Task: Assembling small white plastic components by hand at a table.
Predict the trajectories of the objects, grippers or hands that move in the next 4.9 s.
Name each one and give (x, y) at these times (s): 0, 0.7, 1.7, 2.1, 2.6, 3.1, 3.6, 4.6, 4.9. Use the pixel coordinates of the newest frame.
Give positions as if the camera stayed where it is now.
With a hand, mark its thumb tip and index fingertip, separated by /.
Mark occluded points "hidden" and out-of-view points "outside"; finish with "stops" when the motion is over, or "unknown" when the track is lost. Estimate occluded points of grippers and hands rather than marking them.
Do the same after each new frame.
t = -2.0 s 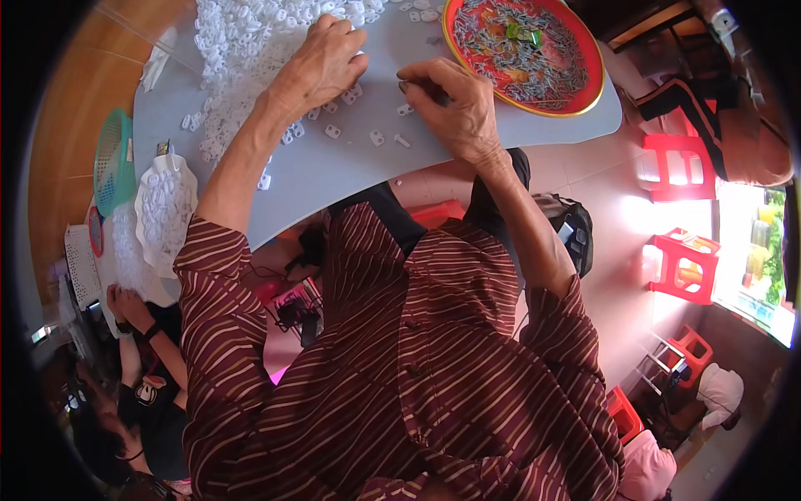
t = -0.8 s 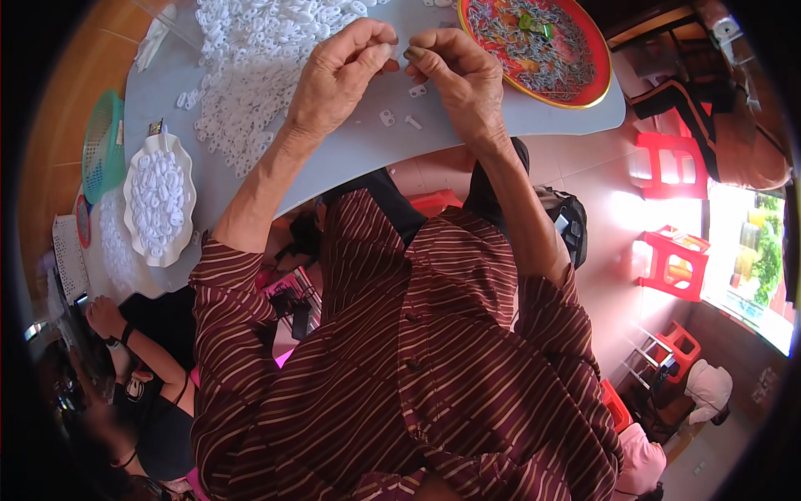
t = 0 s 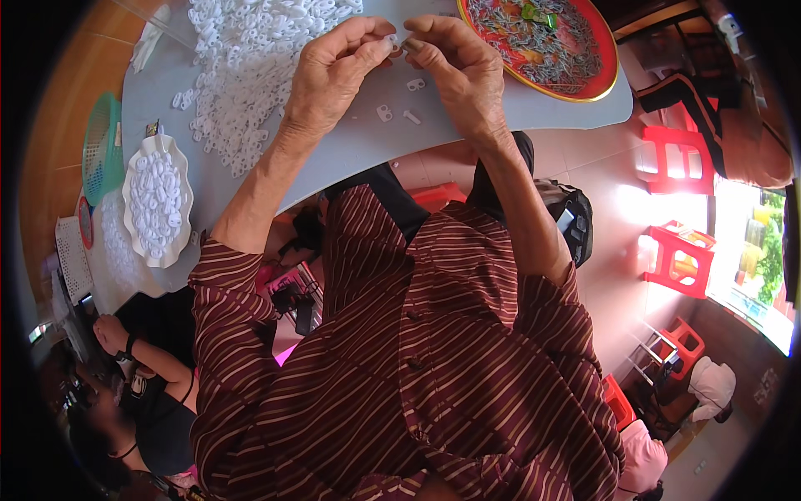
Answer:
small white plastic clip assembly: (394, 41) (396, 42) (401, 48) (404, 47) (406, 48) (412, 58) (408, 46) (413, 38) (408, 39)
left hand: (384, 42)/(391, 30) (388, 48)/(392, 34) (385, 50)/(389, 21) (386, 48)/(393, 24) (393, 47)/(399, 61) (399, 52)/(406, 57) (398, 48)/(409, 53) (350, 44)/(362, 31) (359, 46)/(364, 34)

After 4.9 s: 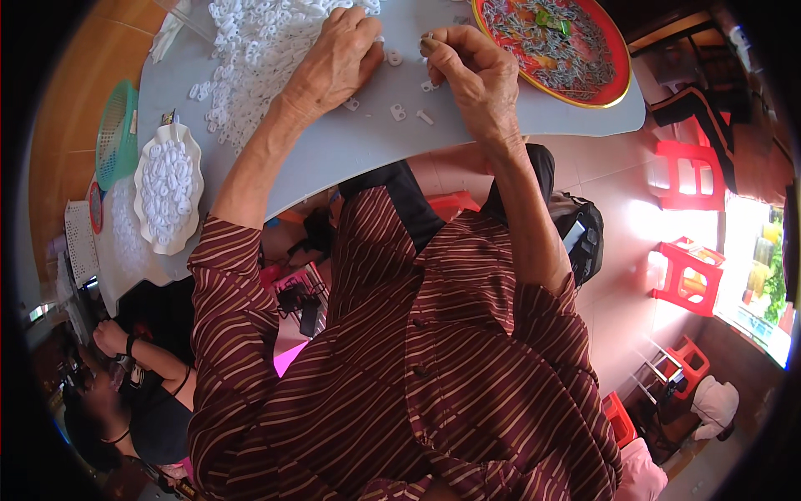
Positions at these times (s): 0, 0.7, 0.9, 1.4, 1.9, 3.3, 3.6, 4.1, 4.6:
small white plastic clip assembly: (425, 40) (421, 46) (423, 46) (427, 40) (413, 52) (413, 43) (412, 40) (412, 42) (411, 56)
left hand: (377, 46)/(382, 34) (404, 56)/(416, 15) (401, 44)/(410, 22) (400, 36)/(409, 48) (385, 32)/(400, 39) (397, 41)/(399, 45) (394, 40)/(393, 34) (389, 41)/(390, 35) (391, 46)/(387, 40)
right hand: (429, 45)/(429, 46) (437, 36)/(428, 40) (445, 36)/(435, 41) (452, 35)/(442, 32) (419, 51)/(421, 44) (419, 50)/(419, 31) (427, 45)/(426, 29) (417, 48)/(419, 30) (406, 72)/(418, 45)

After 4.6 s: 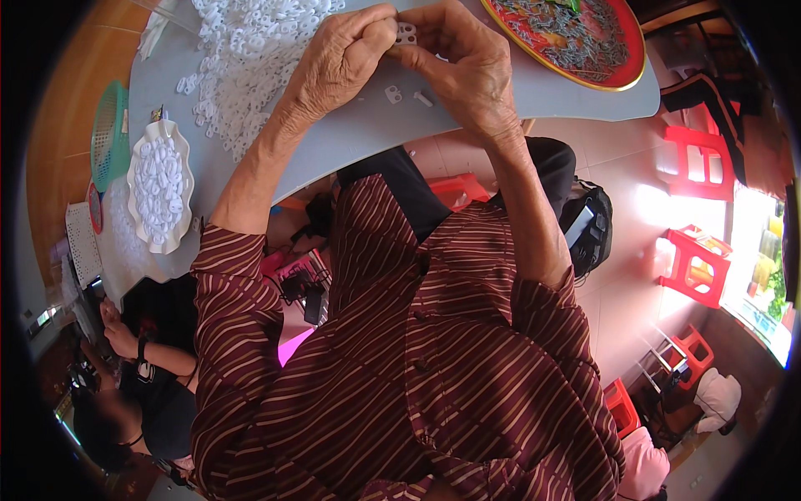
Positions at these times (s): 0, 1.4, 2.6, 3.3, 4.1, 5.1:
left hand: (383, 25)/(380, 19) (351, 2)/(363, 35) outside/(344, 8) (376, 1)/outside (361, 4)/(372, 1) (419, 36)/(417, 45)
right hand: (400, 51)/(412, 21) outside (387, 24)/(375, 15) outside (432, 11)/(433, 4) (447, 37)/(449, 23)

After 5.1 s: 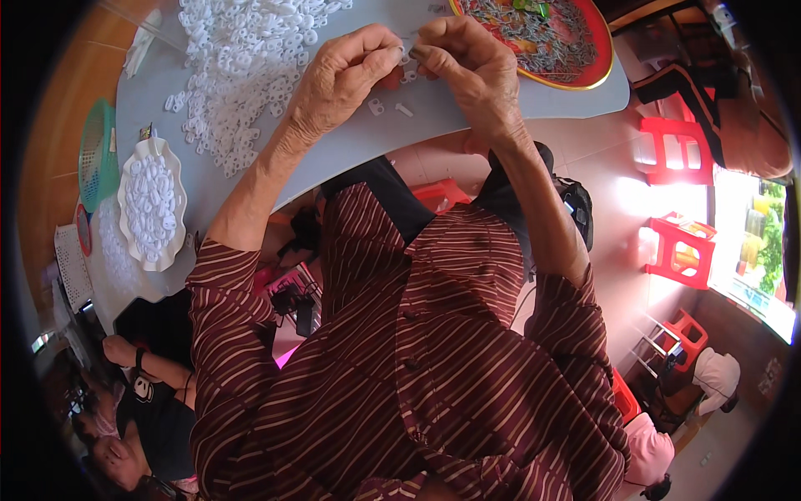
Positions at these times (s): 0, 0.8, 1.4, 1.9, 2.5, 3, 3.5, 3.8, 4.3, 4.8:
small white plastic clip assembly: (407, 54) (410, 64) (412, 58) (407, 55) (406, 47) (419, 41) (418, 45) (416, 51) stops
left hand: (396, 51)/(395, 60) (399, 59)/(396, 65) (401, 64)/(404, 59) (393, 56)/(403, 55) (384, 44)/(389, 39) (364, 38)/(377, 24) (387, 41)/(387, 33) (399, 48)/(406, 39) (393, 45)/(398, 39) (379, 32)/(395, 38)
right hand: (423, 51)/(424, 37) (420, 58)/(425, 37) (417, 50)/(424, 55) (420, 49)/(419, 50) (418, 47)/(417, 49) (424, 45)/(422, 45) (429, 44)/(424, 41) (428, 44)/(422, 41) (428, 43)/(422, 42) (425, 50)/(422, 35)

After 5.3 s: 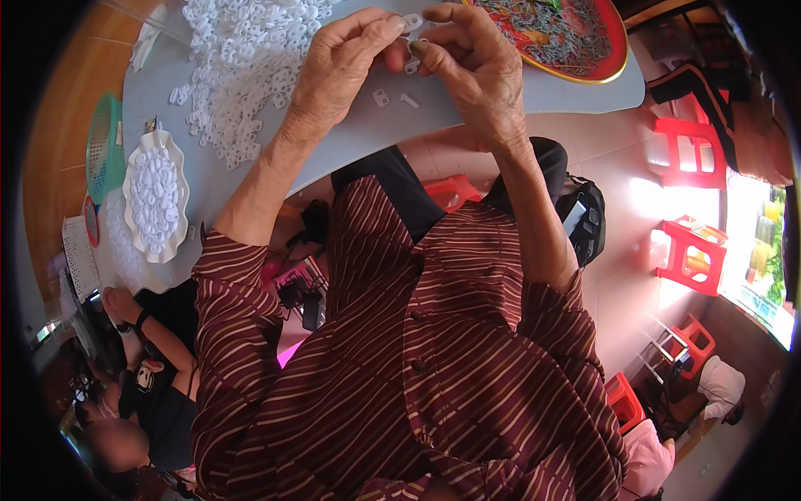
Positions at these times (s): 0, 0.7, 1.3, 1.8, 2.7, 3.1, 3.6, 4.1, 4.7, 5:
small white plastic clip assembly: (413, 40) (419, 34) (414, 34) (408, 36) (415, 55) (415, 60) (414, 60) (414, 42) hidden hidden
left hand: (394, 25)/(409, 32) (408, 33)/(403, 41) (401, 32)/(397, 30) (389, 29)/(387, 31) (402, 43)/(403, 39) (404, 47)/(403, 44) (409, 50)/(400, 55) (402, 38)/(401, 35) outside/(355, 34) outside/(346, 32)
right hand: (422, 49)/(431, 18) (424, 49)/(429, 20) (431, 47)/(431, 23) (416, 56)/(423, 20) (409, 70)/(421, 49) (409, 74)/(420, 57) (411, 75)/(423, 59) (418, 50)/(418, 41) outside outside

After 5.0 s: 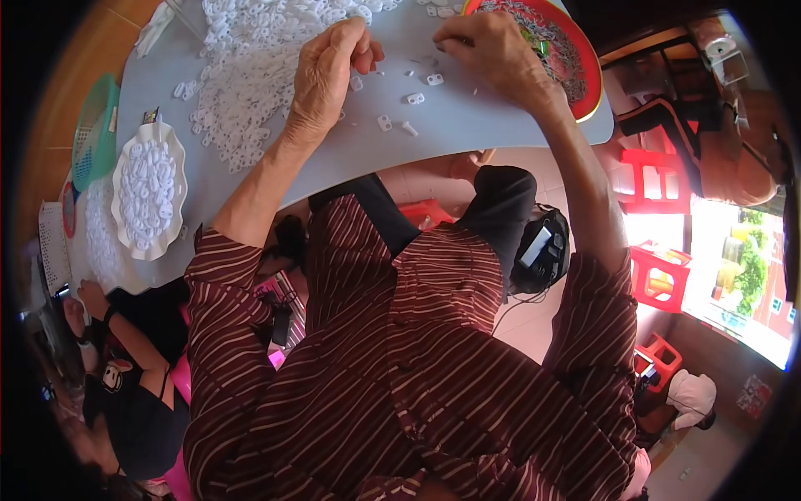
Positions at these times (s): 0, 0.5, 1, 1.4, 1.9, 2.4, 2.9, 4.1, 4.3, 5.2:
small white plastic clip assembly: (434, 79) (435, 79) (436, 79) (434, 79) (427, 81) (426, 85) (430, 87) (435, 80) (437, 82) (462, 71)
left hand: (358, 21)/(360, 58) (359, 20)/(362, 38) (407, 92)/(414, 82) (407, 92)/(414, 80) (413, 78)/(422, 80) (416, 83)/(423, 88) (420, 87)/(429, 89) (418, 82)/(429, 76) (415, 80)/(426, 74) (383, 47)/(386, 37)
right hand: (449, 39)/(442, 32) (424, 48)/(426, 43) (445, 98)/(444, 85) (440, 96)/(443, 86) (441, 86)/(438, 76) (440, 87)/(443, 66) (441, 87)/(440, 78) (441, 75)/(440, 83) (450, 75)/(444, 81) (471, 75)/(465, 71)

